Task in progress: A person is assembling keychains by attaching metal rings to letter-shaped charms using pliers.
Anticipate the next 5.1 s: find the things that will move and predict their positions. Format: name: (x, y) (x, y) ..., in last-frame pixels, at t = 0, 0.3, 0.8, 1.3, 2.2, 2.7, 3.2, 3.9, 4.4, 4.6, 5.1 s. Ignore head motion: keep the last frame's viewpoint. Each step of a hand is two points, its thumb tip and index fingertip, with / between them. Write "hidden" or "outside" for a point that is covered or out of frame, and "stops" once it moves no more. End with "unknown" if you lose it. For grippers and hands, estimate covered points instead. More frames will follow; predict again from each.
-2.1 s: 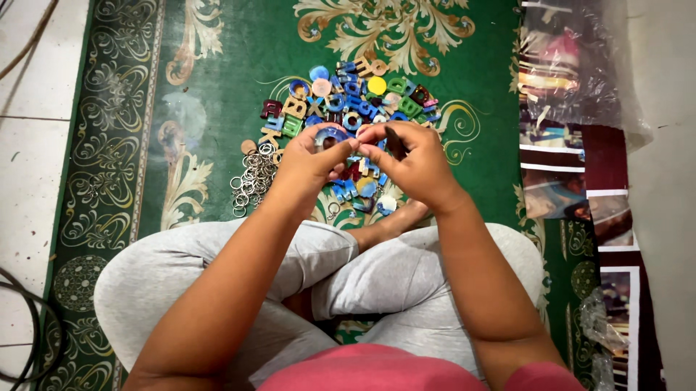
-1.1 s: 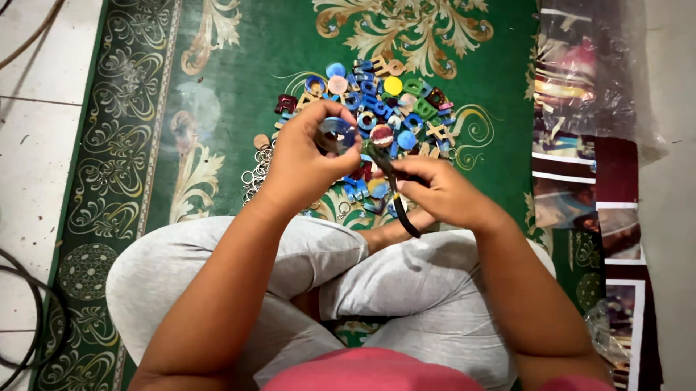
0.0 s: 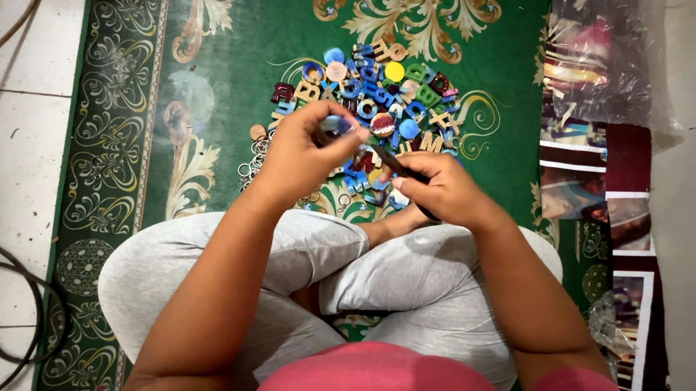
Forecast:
black pliers: (400, 171) (405, 170) (403, 181) (399, 182) (398, 178) (412, 161) (406, 175) (405, 178) (407, 164) (407, 165) (414, 169)
round blue letter charm: (336, 127) (339, 135) hidden hidden hidden (353, 167) (354, 138) (369, 158) (378, 158) (377, 161) (375, 153)
left hand: (361, 139)/(355, 133) (361, 130)/(367, 132) (373, 143)/(368, 161) (370, 151)/(357, 173) (364, 153)/(359, 174) (357, 133)/(373, 148) (347, 143)/(365, 120) (363, 154)/(383, 140) (385, 145)/(386, 138) (383, 143)/(384, 138) (377, 131)/(381, 134)
right hand: (393, 182)/(382, 179) (399, 178)/(385, 179) (399, 190)/(387, 197) (391, 195)/(382, 201) (393, 189)/(389, 193) (406, 175)/(401, 176) (400, 189)/(393, 196) (400, 195)/(395, 201) (397, 180)/(393, 183) (398, 175)/(393, 177) (421, 170)/(398, 167)

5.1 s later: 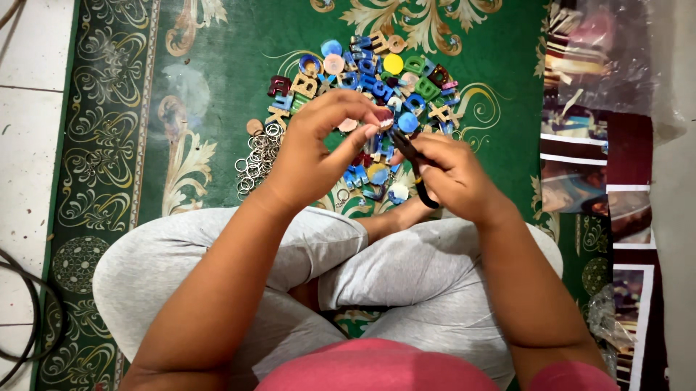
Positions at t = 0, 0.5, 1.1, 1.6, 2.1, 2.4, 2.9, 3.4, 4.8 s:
black pliers: (413, 163) (412, 165) (408, 159) (407, 159) (430, 152) (418, 158) (439, 152) (434, 153) (404, 172)
round blue letter charm: (373, 147) (379, 155) (381, 159) (382, 162) (382, 161) (382, 164) (391, 150) (386, 142) (369, 139)
left hand: (375, 124)/(379, 126) (385, 137)/(387, 137) (388, 140)/(388, 141) (391, 141)/(391, 141) (387, 143)/(390, 142) (387, 152)/(390, 148) (402, 159)/(405, 139) (394, 147)/(396, 145) (382, 138)/(389, 136)
right hand: (420, 164)/(396, 160) (413, 175)/(403, 155) (400, 169)/(403, 158) (399, 170)/(400, 161) (396, 160)/(399, 152) (392, 157)/(396, 149) (405, 153)/(407, 147) (400, 157)/(403, 153) (398, 187)/(411, 160)

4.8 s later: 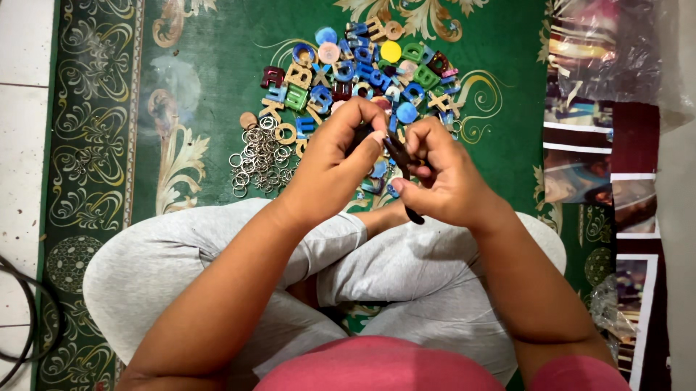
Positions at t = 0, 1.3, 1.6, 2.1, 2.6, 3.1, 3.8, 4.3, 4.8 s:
black pliers: (402, 165) (396, 166) (404, 159) (401, 166) (402, 180) (412, 187) (406, 190) (404, 191) (401, 192)
round blue letter charm: (364, 133) (358, 126) (356, 123) (363, 134) (365, 152) (365, 161) (370, 171) stops
left hand: (378, 131)/(385, 129) (373, 125)/(377, 128) (368, 124)/(373, 126) (376, 132)/(381, 132) (383, 153)/(390, 149) (380, 160)/(388, 155) (384, 171)/(394, 166) (383, 181)/(391, 175) (383, 175)/(391, 168)
right hand: (396, 181)/(409, 152) (385, 175)/(374, 153) (411, 174)/(400, 143) (394, 178)/(399, 157) (392, 199)/(401, 177) (422, 186)/(426, 167) (395, 205)/(416, 182) (397, 208)/(415, 188) (387, 210)/(394, 187)

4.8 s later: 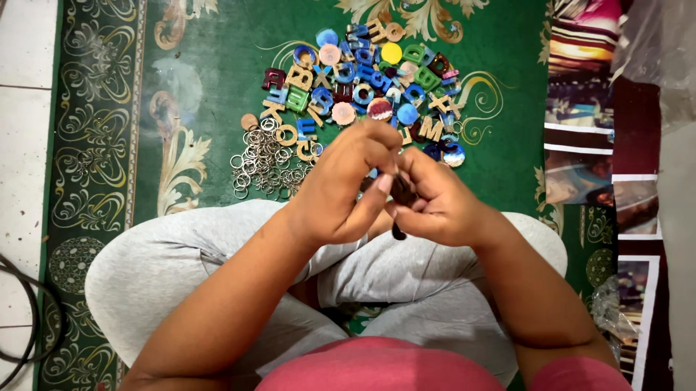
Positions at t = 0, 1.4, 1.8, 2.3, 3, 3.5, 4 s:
black pliers: (402, 193) (458, 121) (453, 109) (454, 114) (414, 108) (397, 119) (373, 120)
round blue letter charm: (371, 177) hidden hidden hidden (476, 119) stops
left hand: (384, 176)/(392, 169) (309, 93)/(300, 83) (310, 94)/(299, 83) (304, 88)/(299, 77) (316, 156)/(314, 145) (322, 146)/(322, 145) (342, 131)/(343, 127)
right hand: (388, 211)/(395, 188) (447, 124)/(465, 125) (431, 122)/(442, 123) (430, 129)/(448, 126) (399, 117)/(406, 125) (382, 130)/(391, 136) (354, 137)/(366, 132)

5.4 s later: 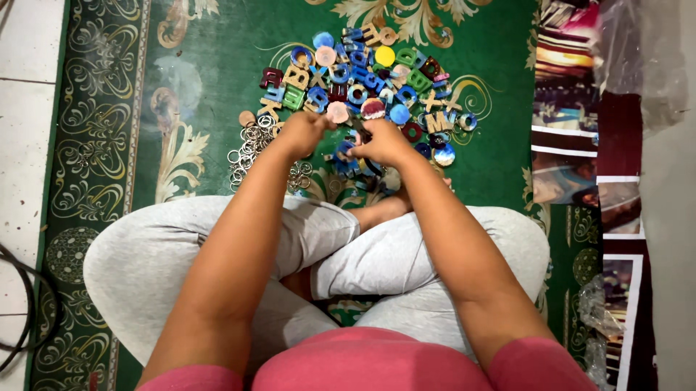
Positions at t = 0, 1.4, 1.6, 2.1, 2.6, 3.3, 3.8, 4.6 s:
black pliers: (363, 137) (372, 123) (375, 115) (332, 177) (325, 162) (323, 131) (372, 71) (384, 66)
metal key ring with chain: (329, 124) (204, 54) (198, 56) (194, 62) (195, 64) (200, 66) (327, 98) (308, 93)
small blue letter charm: (349, 142) (353, 132) stops
left hand: (334, 119)/(333, 128) (227, 54)/(226, 42) (218, 49)/(211, 50) (218, 48)/(215, 50) (221, 47)/(215, 51) (228, 50)/(227, 54) (320, 95)/(334, 94) (333, 103)/(323, 95)
right hand: (351, 157)/(360, 149) (363, 139)/(369, 137) (367, 126)/(371, 128) (341, 192)/(338, 186) (322, 166)/(322, 168) (315, 145)/(315, 149) (354, 87)/(355, 86) (363, 79)/(365, 80)

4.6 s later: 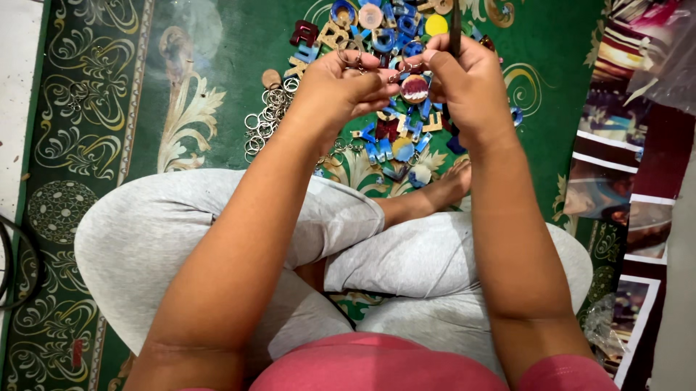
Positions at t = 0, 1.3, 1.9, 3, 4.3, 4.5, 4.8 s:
black pliers: (455, 41) (426, 64) (447, 59) (406, 84) (409, 98) stops
metal key ring with chain: (355, 61) hidden hidden (377, 37) hidden hidden hidden
left hand: (383, 78)/(372, 66) (365, 99)/(338, 93) (405, 75)/(407, 69) (367, 27)/(383, 21) (378, 45)/(368, 73) (377, 47)/(358, 81) (374, 55)/(357, 72)
right hand: (426, 54)/(427, 55) (396, 77)/(398, 83) (405, 76)/(413, 81) (403, 88)/(387, 87) (406, 125)/(430, 137) (405, 129)/(425, 142) (406, 128)/(426, 141)

